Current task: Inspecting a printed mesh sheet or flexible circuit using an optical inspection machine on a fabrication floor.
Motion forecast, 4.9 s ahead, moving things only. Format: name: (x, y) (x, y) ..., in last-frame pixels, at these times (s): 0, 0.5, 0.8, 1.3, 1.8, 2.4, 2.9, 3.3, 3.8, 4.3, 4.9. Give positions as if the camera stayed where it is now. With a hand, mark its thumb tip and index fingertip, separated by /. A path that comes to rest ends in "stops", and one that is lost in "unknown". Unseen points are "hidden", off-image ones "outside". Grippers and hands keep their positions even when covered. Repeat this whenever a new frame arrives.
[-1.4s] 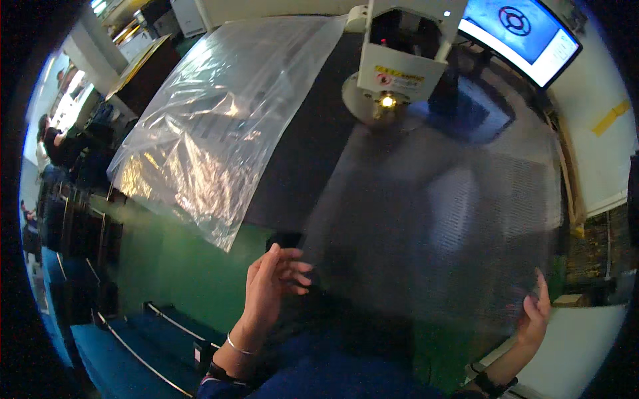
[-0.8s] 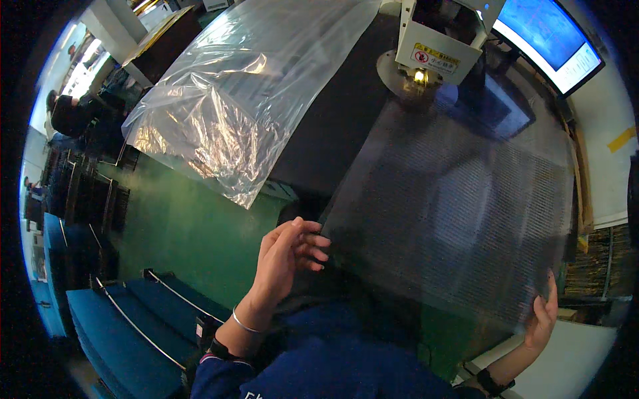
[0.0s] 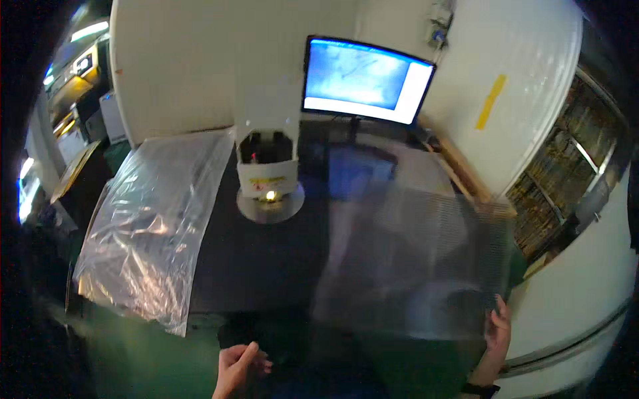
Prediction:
translucent printed mesh sheet: (414, 259) (403, 227) (399, 212) stops
translucent printed mesh sheet: hidden hidden hidden hidden hidden (150, 224) (143, 247) (137, 257) (130, 271) (117, 282) (115, 289)
left hand: (254, 345)/(264, 360) (206, 346)/(216, 359) (143, 291)/(116, 294) (133, 276)/(139, 280) (141, 246)/(132, 236) (172, 247)/(156, 226) (181, 315)/(156, 282) (176, 339)/(159, 307) (152, 311)/(147, 290) (126, 316)/(125, 306) (148, 345)/(148, 341)
right hand: (491, 313)/(495, 296) (401, 256)/(398, 248) (393, 242)/(380, 237) (349, 255)/(349, 249) (317, 269)/(315, 266) (318, 269)/(315, 266) (317, 269)/(314, 264) (317, 267)/(314, 264) (319, 266)/(317, 261) (321, 264)/(318, 261) (190, 345)/(171, 331)

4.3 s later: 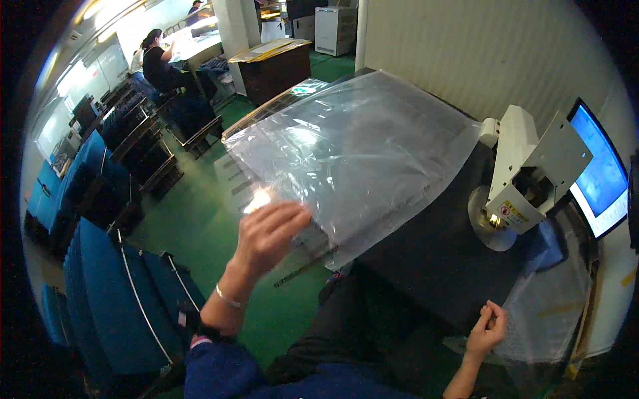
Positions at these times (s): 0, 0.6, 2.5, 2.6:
translucent printed mesh sheet: (315, 188) (303, 190) (417, 79) (444, 91)
left hand: (294, 224)/(306, 217) (293, 265)/(297, 262) (248, 213)/(261, 202) (238, 215)/(256, 201)
right hand: (490, 309)/(490, 304) (350, 302)/(348, 281) (571, 272)/(577, 249) (582, 272)/(587, 250)

